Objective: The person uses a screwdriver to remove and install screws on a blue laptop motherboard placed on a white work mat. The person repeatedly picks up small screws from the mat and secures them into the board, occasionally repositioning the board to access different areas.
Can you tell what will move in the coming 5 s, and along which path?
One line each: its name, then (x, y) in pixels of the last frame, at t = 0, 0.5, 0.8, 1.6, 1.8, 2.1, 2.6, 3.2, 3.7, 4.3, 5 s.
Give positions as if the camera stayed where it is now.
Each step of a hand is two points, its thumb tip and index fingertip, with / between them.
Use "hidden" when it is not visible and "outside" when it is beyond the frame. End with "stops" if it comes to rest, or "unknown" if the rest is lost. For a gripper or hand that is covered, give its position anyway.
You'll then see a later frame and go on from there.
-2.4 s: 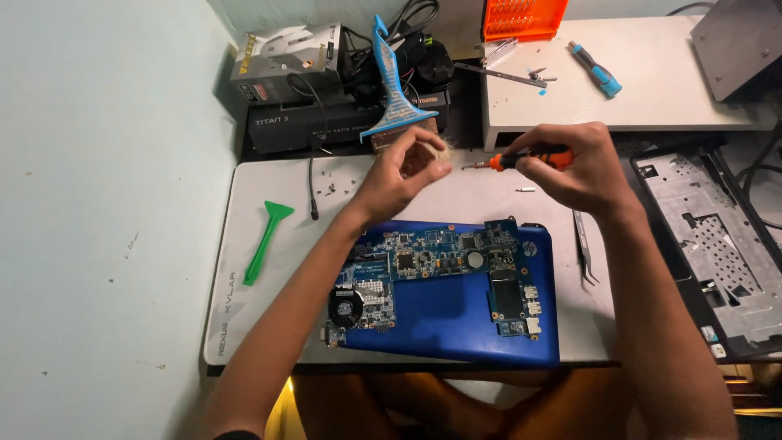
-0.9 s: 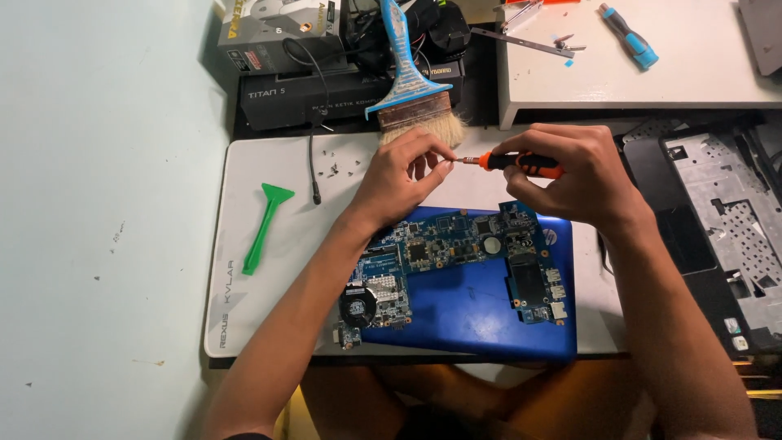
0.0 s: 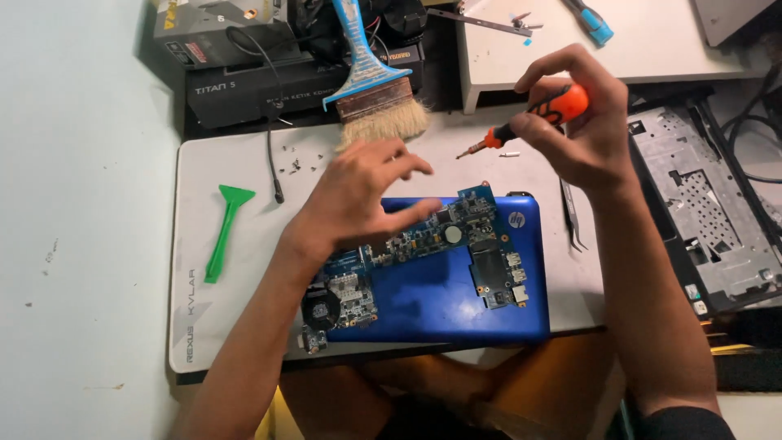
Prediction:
orange and black screwdriver: (538, 116) (523, 169) (520, 170) (531, 153) (529, 153) (524, 157) (522, 162) (527, 171) (523, 172) (521, 177) (536, 169)
metal screwdriver bit: (463, 154) hidden hidden (462, 186) (460, 186) (459, 189) (457, 191) (458, 196) (458, 195) (459, 199) (484, 218)
left hand: (440, 209)/(429, 177) (448, 249)/(484, 218) (450, 249)/(484, 218) (463, 200)/(460, 194) (462, 199)/(460, 191) (457, 200)/(453, 187) (455, 199)/(447, 193) (455, 198)/(445, 195) (456, 201)/(448, 199) (458, 209)/(454, 199) (478, 231)/(474, 184)
right hand: (514, 118)/(524, 86) (501, 190)/(509, 183) (498, 187)/(508, 181) (516, 158)/(523, 146) (515, 160)/(522, 145) (510, 165)/(513, 149) (509, 172)/(511, 157) (509, 174)/(515, 170) (505, 174)/(511, 171) (505, 182)/(510, 178) (505, 163)/(515, 151)

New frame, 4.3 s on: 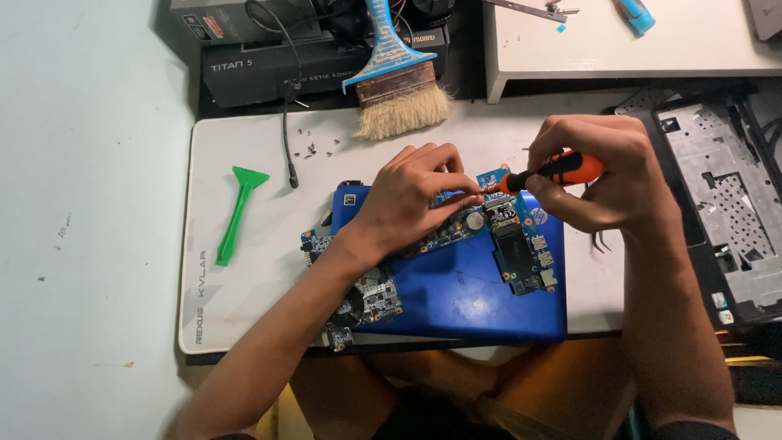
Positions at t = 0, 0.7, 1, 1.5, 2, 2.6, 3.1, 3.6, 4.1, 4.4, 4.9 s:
orange and black screwdriver: (551, 174) (568, 165) (559, 171) (560, 168) (551, 182) (543, 188) (539, 189) (534, 207) (539, 191) (537, 195) (534, 197)
metal screwdriver bit: (483, 193) (507, 214) hidden hidden hidden hidden hidden hidden hidden hidden hidden
left hand: (479, 204)/(476, 193) (500, 228)/(499, 178) (491, 227)/(504, 197) (493, 225)/(505, 196) (491, 227)/(505, 197) (485, 232)/(499, 205) stops
right hand: (534, 178)/(539, 173) (534, 157)/(546, 146) (535, 162)/(534, 162) (539, 165)/(538, 160) (536, 198)/(533, 181) (526, 182)/(529, 148) (519, 169)/(575, 182) (503, 165)/(607, 213) (520, 197)/(530, 156) (520, 187)/(568, 189) (526, 180)/(563, 178)

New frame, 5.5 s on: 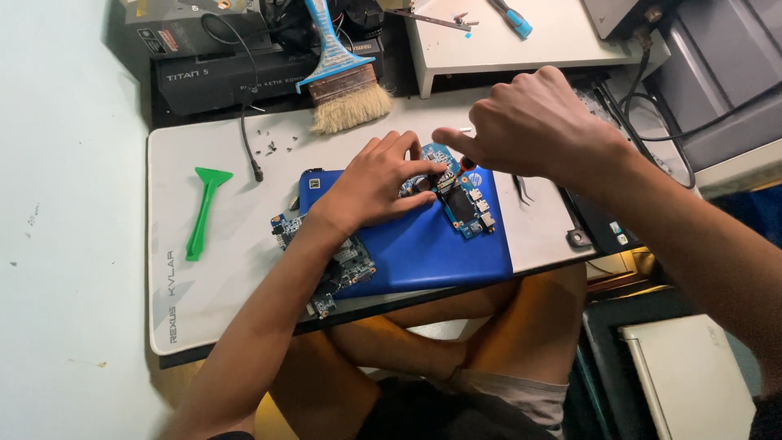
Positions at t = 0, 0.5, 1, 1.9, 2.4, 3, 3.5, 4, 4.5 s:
orange and black screwdriver: (469, 159) (468, 149) (469, 145) (473, 145) (457, 90) (465, 109) stops
blue laptop motherboard: (386, 204) (386, 204) (386, 206) (388, 205) (387, 198) (401, 188) (409, 184) (428, 185) (421, 188)
metal screwdriver bit: hidden hidden hidden hidden (408, 62) (432, 82) (430, 95) stops
left hand: (433, 197)/(444, 169) (434, 198)/(444, 169) (433, 198)/(444, 170) (433, 197)/(445, 170) (427, 192)/(436, 172) (397, 185)/(408, 152) (365, 140)/(361, 147) (396, 173)/(390, 163) (349, 127)/(346, 131)
right hand: (438, 136)/(520, 147) (450, 174)/(482, 143) (462, 167)/(476, 143) (464, 167)/(478, 149) (442, 95)/(457, 81) (449, 112)/(453, 100) (450, 119)/(451, 106) stops

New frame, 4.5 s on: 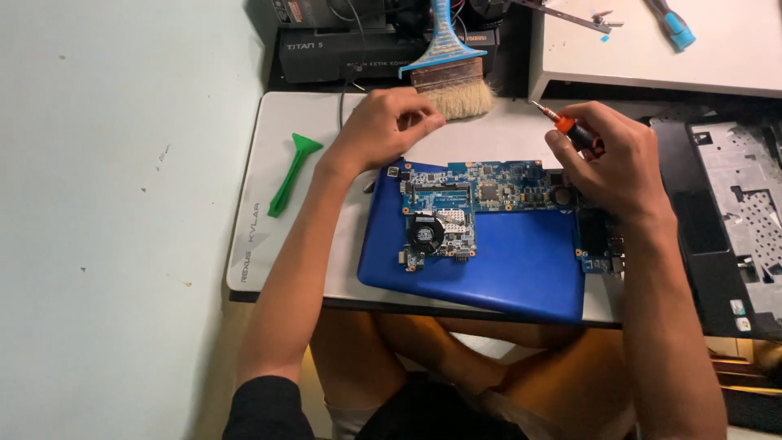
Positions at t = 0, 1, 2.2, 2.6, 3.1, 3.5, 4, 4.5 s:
orange and black screwdriver: (574, 131) (568, 138) (552, 164) (616, 116) (595, 136) (592, 129) (583, 149) (564, 155)
metal screwdriver bit: (535, 104) (534, 107) (502, 160) (483, 125) (511, 134) stops
silver screwdriver bit: hidden hidden hidden (573, 143) (565, 137) (558, 133) (526, 145) (525, 141)
left hand: (440, 122)/(436, 125) (449, 144)/(431, 147) (502, 163)/(502, 160) (495, 125)/(485, 130) (514, 133)/(522, 124) (503, 150)/(513, 138) (517, 148)/(528, 139) (513, 147)/(522, 136)
right hand: (555, 134)/(562, 122) (545, 138)/(556, 126) (533, 172)/(532, 162) (595, 122)/(615, 116) (560, 158)/(569, 151) (555, 137)/(563, 130) (540, 148)/(553, 131) (540, 160)/(537, 150)

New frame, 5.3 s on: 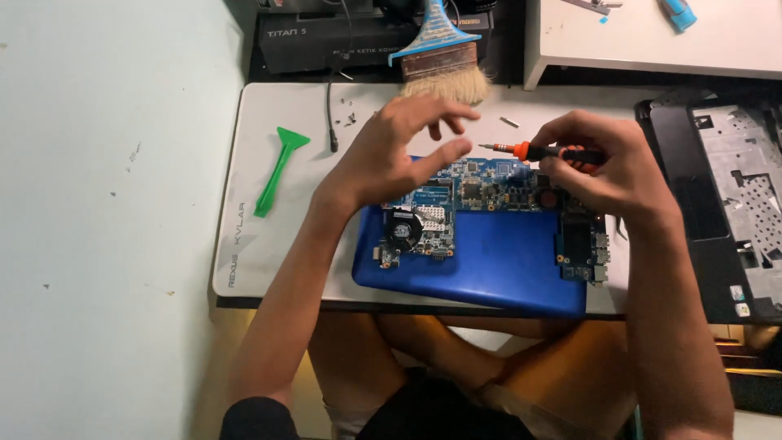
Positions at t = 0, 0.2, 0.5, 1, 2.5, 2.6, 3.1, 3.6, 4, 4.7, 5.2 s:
orange and black screwdriver: (552, 153) (525, 191) (494, 206) (480, 209) hidden hidden hidden (450, 181) (448, 188) (414, 197) (413, 199)
silver screwdriver bit: (487, 145) (457, 210) (442, 223) (436, 228) hidden hidden hidden (412, 211) (407, 215) hidden hidden
left hand: (470, 147)/(479, 122) (430, 252)/(441, 218) (424, 260)/(436, 226) (423, 265)/(436, 230) (428, 260)/(425, 205) (427, 259)/(422, 204) (423, 259)/(411, 216) (420, 261)/(401, 213) (421, 260)/(403, 218) (424, 258)/(400, 217) (424, 258)/(406, 211)
right hand: (545, 159)/(537, 149) (507, 207)/(497, 197) (484, 220)/(467, 216) (467, 227)/(467, 222) (434, 221)/(466, 207) (431, 216)/(462, 207) (438, 223)/(469, 207) (424, 212)/(441, 186) (420, 220)/(440, 191) (405, 210)/(430, 198) (400, 199)/(443, 203)

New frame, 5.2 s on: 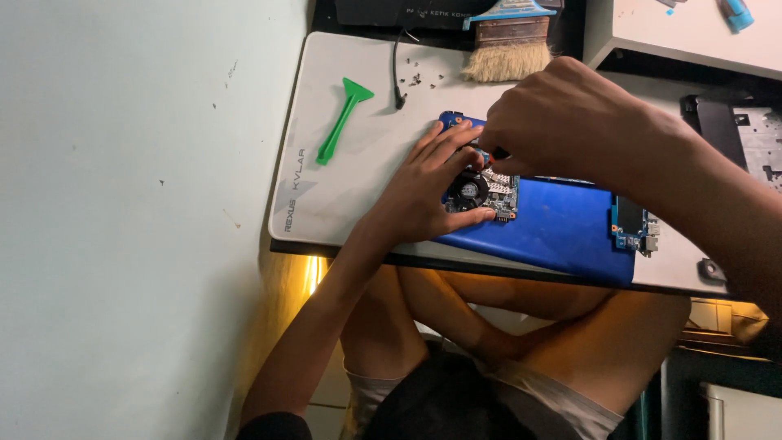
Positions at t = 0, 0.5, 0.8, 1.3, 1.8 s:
left hand: (493, 215)/(483, 167) (491, 215)/(481, 146) (493, 216)/(479, 167) stops
right hand: (484, 152)/(528, 158) (507, 141)/(520, 170) (484, 171)/(515, 147) (504, 160)/(533, 147) (485, 157)/(510, 154)

